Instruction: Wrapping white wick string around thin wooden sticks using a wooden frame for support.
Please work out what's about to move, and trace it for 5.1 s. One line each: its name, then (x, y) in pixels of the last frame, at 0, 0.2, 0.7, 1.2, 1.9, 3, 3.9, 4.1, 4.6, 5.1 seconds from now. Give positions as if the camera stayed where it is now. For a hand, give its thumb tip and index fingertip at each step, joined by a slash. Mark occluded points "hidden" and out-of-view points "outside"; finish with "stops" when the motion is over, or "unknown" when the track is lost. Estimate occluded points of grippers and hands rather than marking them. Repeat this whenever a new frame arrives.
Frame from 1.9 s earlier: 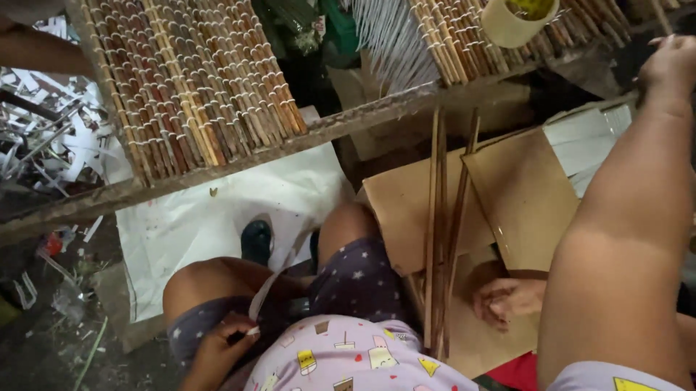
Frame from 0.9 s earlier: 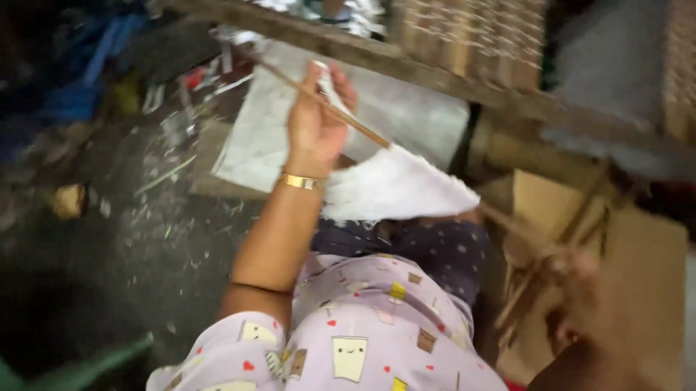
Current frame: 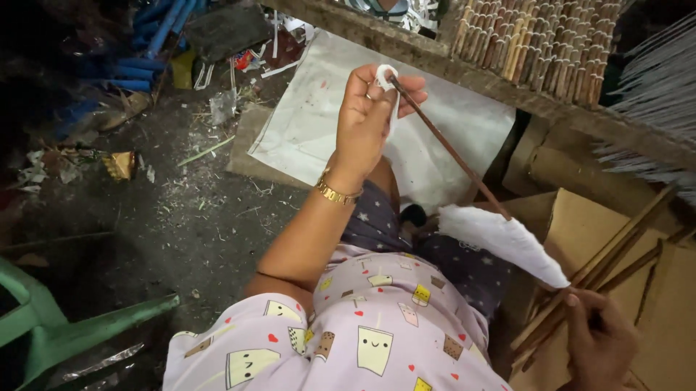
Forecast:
dark wooden stick: (495, 204) (516, 203) (472, 153) (439, 151) (441, 159) (481, 188) (458, 173) (446, 185) (486, 139) (537, 82)
large bundle of white wick strings: (502, 239) (518, 240) (508, 224) (497, 213) (499, 217) (484, 218) (476, 216) (484, 227) (438, 86) (451, 30)
small bundle of white wick strings: (387, 85) (406, 92) (383, 181) hidden hidden hidden (392, 125) (356, 105) (180, 116) (220, 122)
left hand: (391, 95)/(388, 82) (405, 102)/(403, 82) (489, 176)/(510, 166) (483, 193)/(487, 171) (484, 210)/(491, 184) (459, 167)/(465, 143) (394, 99)/(369, 72) (334, 74)/(312, 56) (103, 93)/(98, 89) (168, 99)/(139, 83)
right hand: (574, 297)/(575, 296) (600, 301)/(605, 301) (591, 277)/(589, 274) (571, 255)/(571, 255) (575, 264)/(573, 259) (584, 275)/(583, 271) (563, 275)/(563, 274) (549, 275)/(550, 268) (517, 107)/(521, 98) (544, 121)/(559, 106)

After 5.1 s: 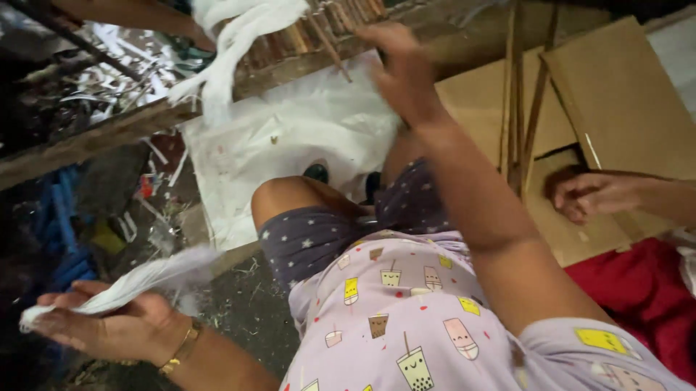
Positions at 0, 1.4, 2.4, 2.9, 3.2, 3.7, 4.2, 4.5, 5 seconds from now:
small bundle of white wick strings: (125, 287) (268, 163) (252, 165) (314, 157) (347, 143) (397, 166) (401, 157) (398, 164) (414, 160)
light wooden stick: hidden (431, 154) (417, 156) (351, 138) (378, 129) (397, 144) (359, 134) (358, 144) (345, 141)
left hand: (51, 322)/(29, 321) (228, 145)/(229, 134) (237, 168)/(229, 151) (301, 151)/(303, 132) (281, 150)/(266, 128) (271, 160)/(273, 145) (387, 164)/(397, 150) (371, 161)/(388, 152) (396, 173)/(402, 162)
right hand: (369, 56)/(366, 37) (547, 171)/(537, 162) (514, 175)/(506, 169) (444, 151)/(438, 146) (463, 140)/(462, 140) (404, 152)/(397, 138) (429, 128)/(417, 125) (430, 138)/(420, 128) (414, 147)/(420, 141)

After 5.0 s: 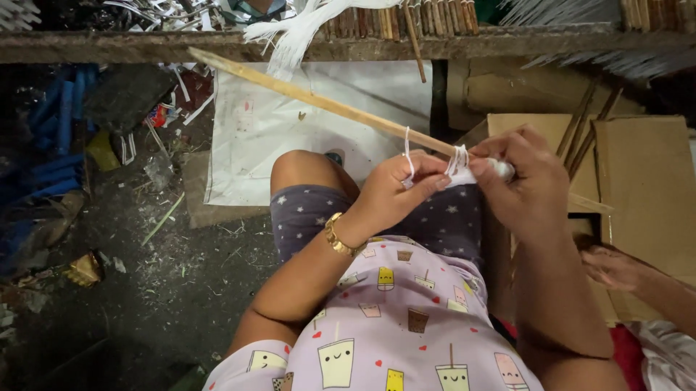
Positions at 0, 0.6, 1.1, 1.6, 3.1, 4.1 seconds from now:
small bundle of white wick strings: (465, 173) (459, 173) (451, 175) (446, 179) (471, 168) (521, 163)
light wooden stick: (405, 133) (409, 133) (413, 136) (427, 135) (439, 113) (496, 60)
left hand: (444, 179)/(451, 171) (445, 173)/(448, 166) (429, 160)/(436, 156) (409, 151)/(416, 142) (325, 109)/(334, 106) (386, 134)/(380, 114)
right hand: (471, 161)/(476, 156) (482, 147)/(470, 150) (458, 158)/(476, 155) (474, 151)/(482, 145) (510, 140)/(519, 128) (589, 109)/(587, 106)

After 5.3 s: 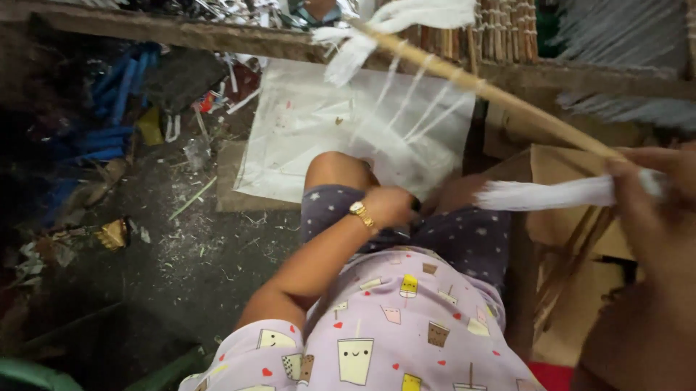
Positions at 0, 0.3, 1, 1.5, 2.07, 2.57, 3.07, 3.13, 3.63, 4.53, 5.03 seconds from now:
small bundle of white wick strings: (560, 193) (509, 193) (491, 192) (498, 192) (490, 190) (497, 192) (494, 194) (494, 194) (498, 182) (514, 183) (510, 187)
light wooden stick: (517, 105) (474, 153) (428, 125) (415, 119) (421, 114) (433, 125) (412, 116) (409, 115) (435, 106) (432, 108) (407, 100)
left hand: (417, 205)/(409, 203) (479, 166)/(495, 151) (458, 155)/(464, 155) (489, 185)/(490, 184) (446, 147)/(456, 151) (444, 148)/(451, 143) (445, 150)/(451, 160) (438, 143)/(451, 154) (384, 111)/(393, 101) (494, 162)/(508, 149) (495, 174)/(505, 175)
right hand: (617, 163)/(625, 153) (538, 183)/(538, 169) (522, 176)/(526, 172) (519, 178)/(523, 169) (531, 172)/(531, 169) (553, 188)/(533, 160) (521, 173)/(523, 159) (518, 171)/(520, 161) (535, 163)/(547, 151) (558, 183)/(549, 163) (544, 179)/(542, 166)

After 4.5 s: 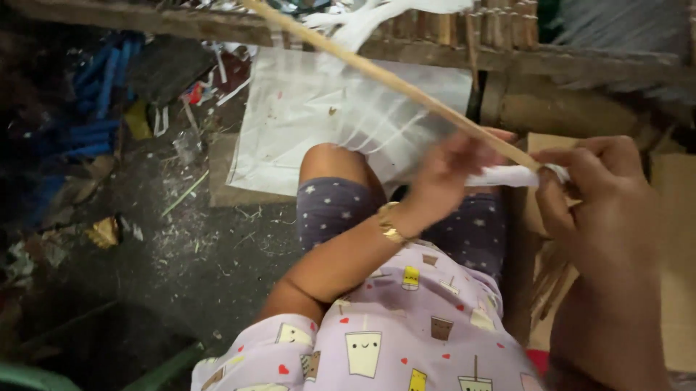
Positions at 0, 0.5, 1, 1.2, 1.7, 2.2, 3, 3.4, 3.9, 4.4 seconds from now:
small bundle of white wick strings: (509, 176) (505, 180) (498, 182) (489, 183) (506, 181) (488, 183) (503, 181) (494, 169) (561, 176) (531, 169)
light wooden stick: (424, 100) (398, 92) (387, 95) (394, 94) (388, 90) (395, 90) (392, 87) (401, 84) (518, 63) (452, 71)
left hand: (488, 154)/(502, 141) (489, 167)/(499, 168) (468, 164)/(480, 162) (478, 158)/(486, 151) (496, 184)/(501, 179) (455, 155)/(463, 143) (449, 139)/(449, 155) (402, 117)/(410, 107) (379, 153)/(383, 162) (479, 151)/(487, 117)
right hand: (554, 175)/(544, 155) (539, 171)/(537, 158) (509, 172)/(528, 166) (524, 169)/(529, 163) (541, 167)/(524, 157) (555, 175)/(527, 154) (524, 165)/(518, 161) (528, 161)/(527, 155) (625, 133)/(625, 133) (577, 154)/(579, 148)

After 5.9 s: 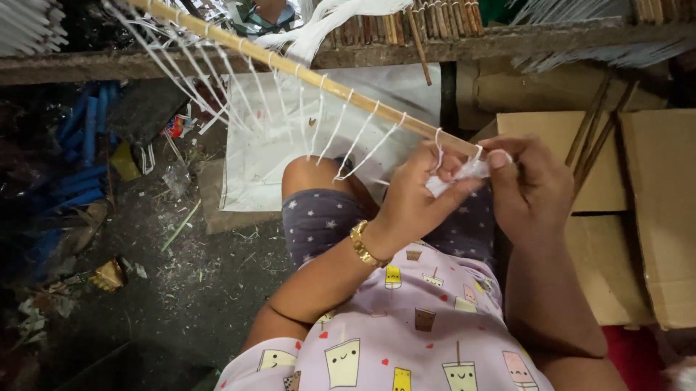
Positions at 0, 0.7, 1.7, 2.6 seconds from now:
small bundle of white wick strings: (465, 174) (466, 174) (516, 188) (479, 179)
light wooden stick: (321, 81) (322, 81) (294, 121) (262, 62)
left hand: (470, 177)/(463, 162) (446, 158)/(457, 154) (390, 154)/(394, 146) (422, 144)/(440, 161)
right hand: (498, 152)/(488, 148) (488, 153)/(490, 147) (589, 179)/(609, 176) (501, 159)/(484, 138)

